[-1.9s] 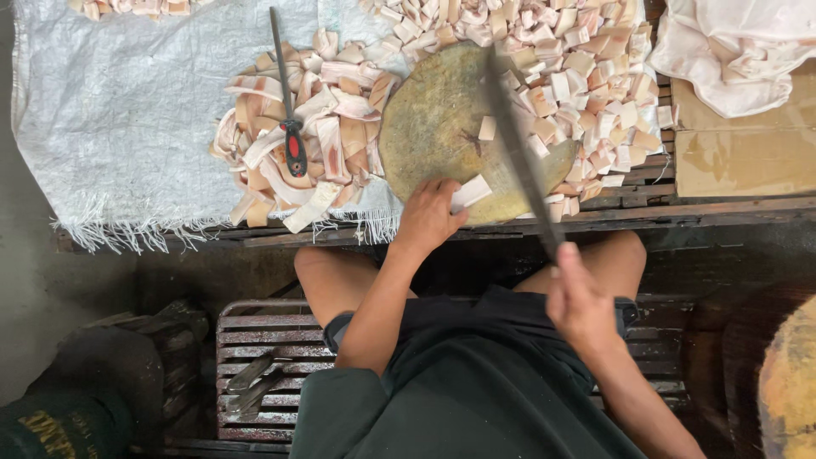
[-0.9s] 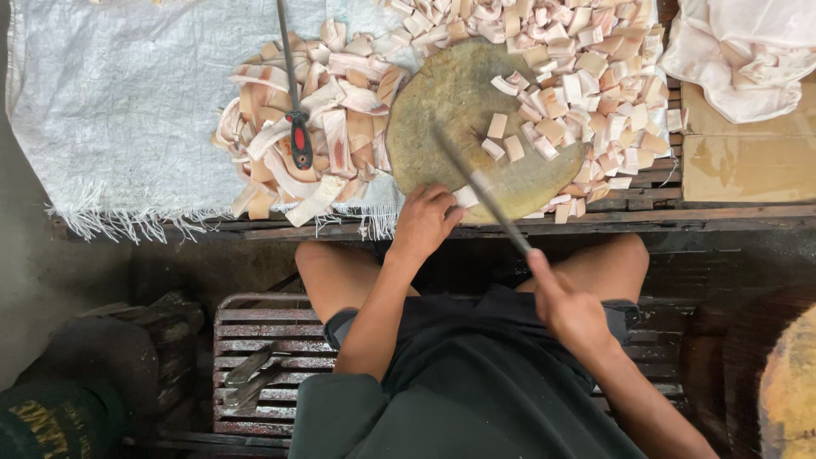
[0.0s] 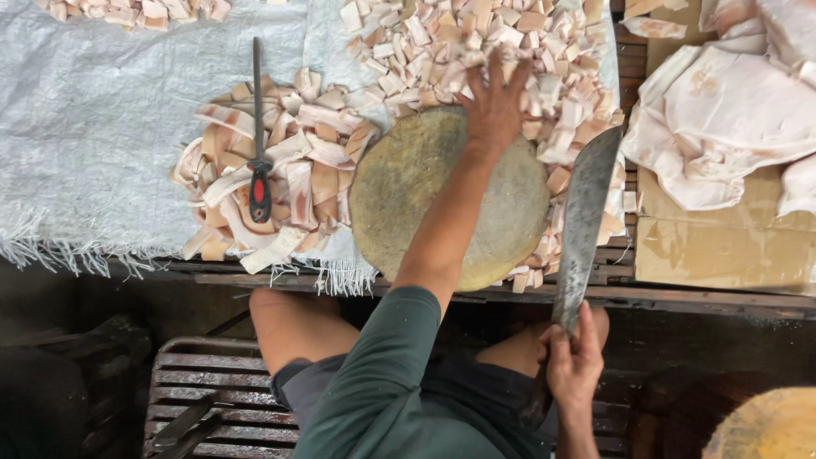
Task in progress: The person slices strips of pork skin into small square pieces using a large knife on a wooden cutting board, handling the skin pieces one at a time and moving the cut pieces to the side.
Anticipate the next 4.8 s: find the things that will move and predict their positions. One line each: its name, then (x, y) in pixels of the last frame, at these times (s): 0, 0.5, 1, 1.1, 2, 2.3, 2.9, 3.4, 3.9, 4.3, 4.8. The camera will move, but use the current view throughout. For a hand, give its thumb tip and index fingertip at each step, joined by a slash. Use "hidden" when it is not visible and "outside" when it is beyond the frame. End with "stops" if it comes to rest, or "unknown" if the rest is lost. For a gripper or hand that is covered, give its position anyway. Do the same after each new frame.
large knife: (578, 249) (525, 252) (544, 233) (537, 236) (550, 214) stops
sharpening steel with red and black handle: (259, 133) (259, 133) (259, 133) (259, 133) (259, 133) (259, 133) (259, 133) (259, 133) (268, 122) (201, 155) (200, 156)
pile of pork skin strips: (273, 172) (273, 172) (273, 172) (264, 176) (256, 166) (242, 167) (252, 157) (233, 157) (253, 160) (277, 154) (265, 157)
bunch of small square pork skin pieces: (497, 74) (472, 98) hidden hidden hidden hidden hidden hidden hidden hidden hidden
left hand: (514, 105)/(531, 54) (463, 158)/(480, 127) (342, 205)/(296, 141) (336, 203)/(287, 139) (279, 187)/(264, 155) (280, 242)/(207, 230) (273, 191)/(249, 173) (308, 221)/(284, 189) (219, 198)/(217, 196) (187, 197)/(179, 197) (235, 189)/(191, 182)
right hand: (556, 329)/(586, 298) (518, 313)/(525, 286) (522, 300)/(517, 290) (512, 297)/(507, 291) (321, 222)/(349, 179) (283, 198)/(328, 154) (275, 176)/(279, 154) (313, 159)/(325, 130) (245, 154)/(244, 111) (206, 160)/(219, 140) (267, 186)/(281, 174)

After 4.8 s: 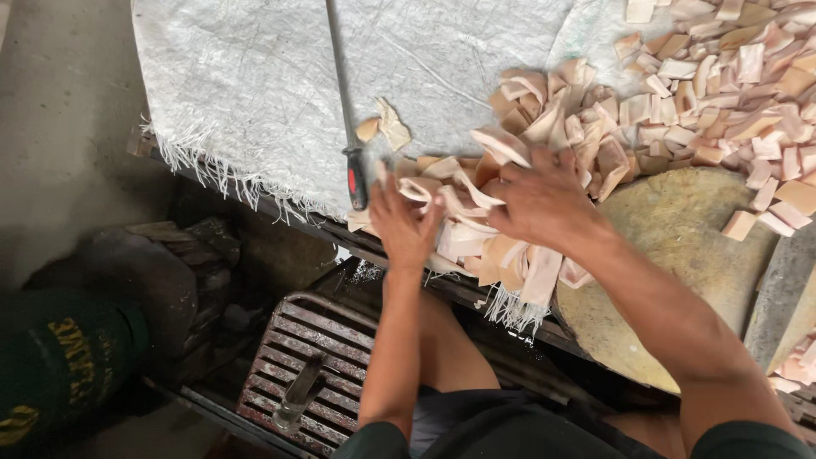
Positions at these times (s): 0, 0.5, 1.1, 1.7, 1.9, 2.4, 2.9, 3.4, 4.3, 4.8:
large knife: (774, 312) (774, 312) (774, 312) (774, 312) (774, 312) (774, 312) (774, 312) (734, 368) (745, 365) (784, 401)
pile of pork skin strips: (510, 185) (512, 176) (513, 195) (541, 214) (535, 210) (534, 238) (584, 309) (604, 268) stops
long pale pork skin strip: hidden hidden hidden hidden hidden hidden hidden hidden (576, 291) (721, 366)
left hand: (441, 200)/(389, 173) (424, 148)/(420, 115) (436, 149)/(440, 143) (510, 185)/(525, 162) (481, 280)/(467, 244) (504, 299)/(483, 271) (570, 359)/(571, 325) (523, 378)/(527, 360) (548, 304)/(542, 278) (701, 394)/(693, 364)
right hand: (493, 218)/(505, 203) (560, 99)/(574, 65) (538, 142)/(546, 106) (568, 249)/(592, 188) (548, 308)/(572, 238) (558, 259)/(562, 205) outside outside outside outside

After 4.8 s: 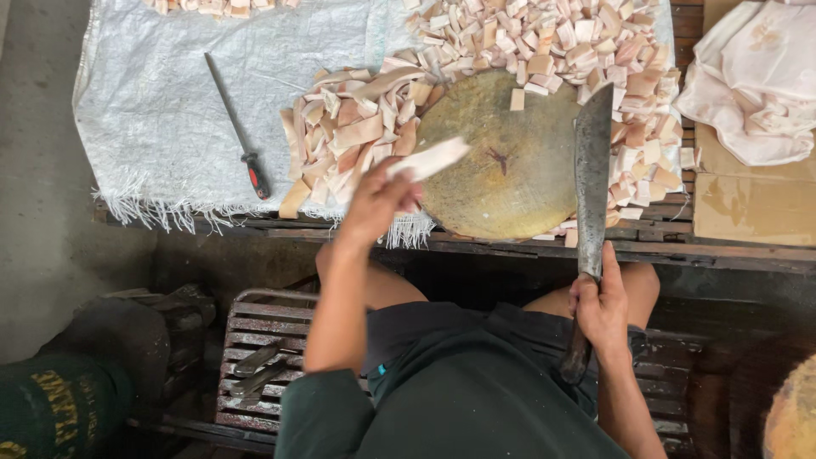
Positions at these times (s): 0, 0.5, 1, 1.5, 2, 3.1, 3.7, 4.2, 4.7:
large knife: (590, 217) (546, 211) (547, 218) (543, 211) (533, 214) (557, 189) (567, 207) (582, 193) (579, 191)
long pale pork skin strip: (427, 161) (499, 192) (490, 192) (488, 193) (482, 203) hidden hidden hidden hidden
left hand: (407, 176)/(413, 167) (480, 193)/(478, 187) (477, 193)/(478, 188) (480, 194)/(477, 190) (476, 197)/(471, 191) (417, 142)/(396, 123) (502, 182)/(498, 179) (497, 199)/(496, 194) (493, 199)/(493, 188)
right hand: (584, 277)/(608, 241) (568, 279)/(579, 241) (578, 283)/(582, 243) (570, 281)/(577, 242) (560, 287)/(565, 248) (582, 251)/(584, 214) (578, 277)/(597, 240) (595, 282)/(619, 249) (596, 283)/(616, 250)

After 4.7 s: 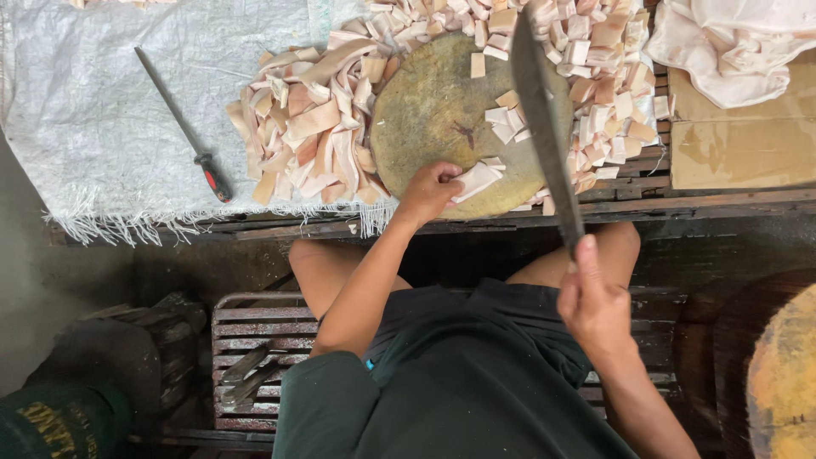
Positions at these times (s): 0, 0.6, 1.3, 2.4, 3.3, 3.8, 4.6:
large knife: (551, 163) (498, 199) (518, 186) (530, 159) (515, 189) (504, 197) (514, 179)
wavy pale pork skin strip: (474, 181) (467, 184) (459, 196) hidden hidden hidden hidden
wide pinkish pork skin strip: (312, 122) (312, 122) (312, 122) (297, 123) (479, 177) (469, 177) (457, 184)
left hand: (460, 185)/(459, 173) (457, 185)/(452, 173) (455, 187)/(446, 184) (316, 135)/(299, 122) (456, 202)/(456, 181) (455, 199)/(453, 181) (454, 201)/(447, 185)
right hand: (570, 266)/(587, 231) (538, 277)/(535, 236) (549, 280)/(557, 239) (558, 227)/(558, 193) (551, 269)/(550, 228) (549, 270)/(541, 232) (545, 277)/(558, 236)

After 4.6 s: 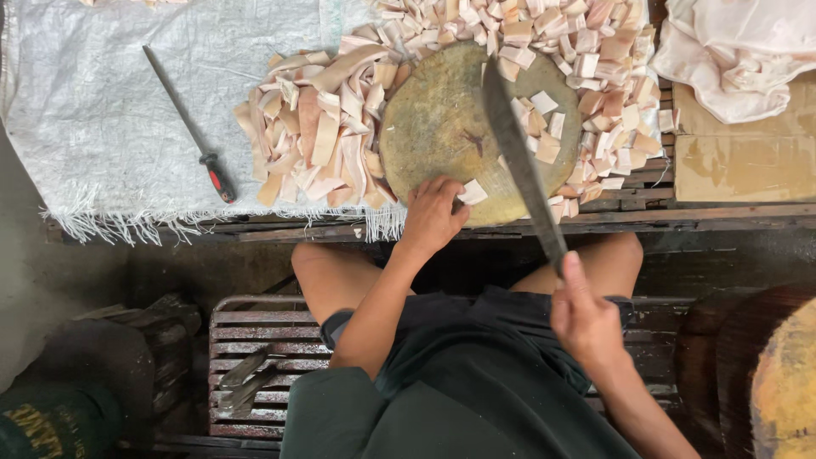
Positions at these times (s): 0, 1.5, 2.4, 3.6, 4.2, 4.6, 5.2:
large knife: (530, 191) (599, 169) (556, 188) (545, 192) (566, 184) (532, 197) (549, 181)
flat pink pork skin strip: hidden (437, 158) (487, 174) (490, 190) (484, 195) stops
left hand: (467, 209)/(461, 193) (419, 165)/(422, 156) (470, 209)/(469, 188) (458, 211)/(480, 198) (472, 215)/(484, 200) (474, 213)/(475, 198) (478, 216)/(470, 200)
right hand: (557, 289)/(573, 250) (596, 247)/(618, 212) (569, 261)/(583, 224) (570, 266)/(579, 226) (588, 290)/(605, 251) (565, 287)/(568, 244) (567, 291)/(584, 254)

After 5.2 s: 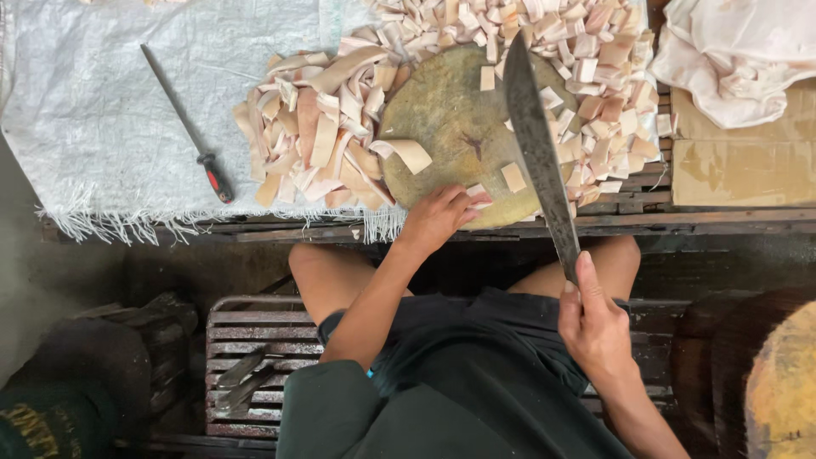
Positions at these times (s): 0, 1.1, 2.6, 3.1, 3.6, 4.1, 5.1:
large knife: (548, 181) (543, 188) (491, 217) (520, 206) (545, 175) (571, 178) (534, 208)
curved tan pork skin strip: (404, 153) (484, 185) (468, 189) (458, 195) hidden hidden hidden
twisted whitish pork skin strip: hidden hidden hidden hidden hidden (433, 142) (469, 192)
left hand: (477, 216)/(469, 200) (456, 199)/(471, 182) (462, 212)/(452, 201) (441, 214)/(431, 200) (361, 168)/(374, 139) (433, 161)/(418, 154) (443, 212)/(444, 204)
right hand: (566, 291)/(583, 254) (568, 254)/(573, 220) (543, 290)/(534, 260) (554, 307)/(566, 270) (571, 236)/(572, 201) (582, 247)/(593, 212) (567, 287)/(573, 246)

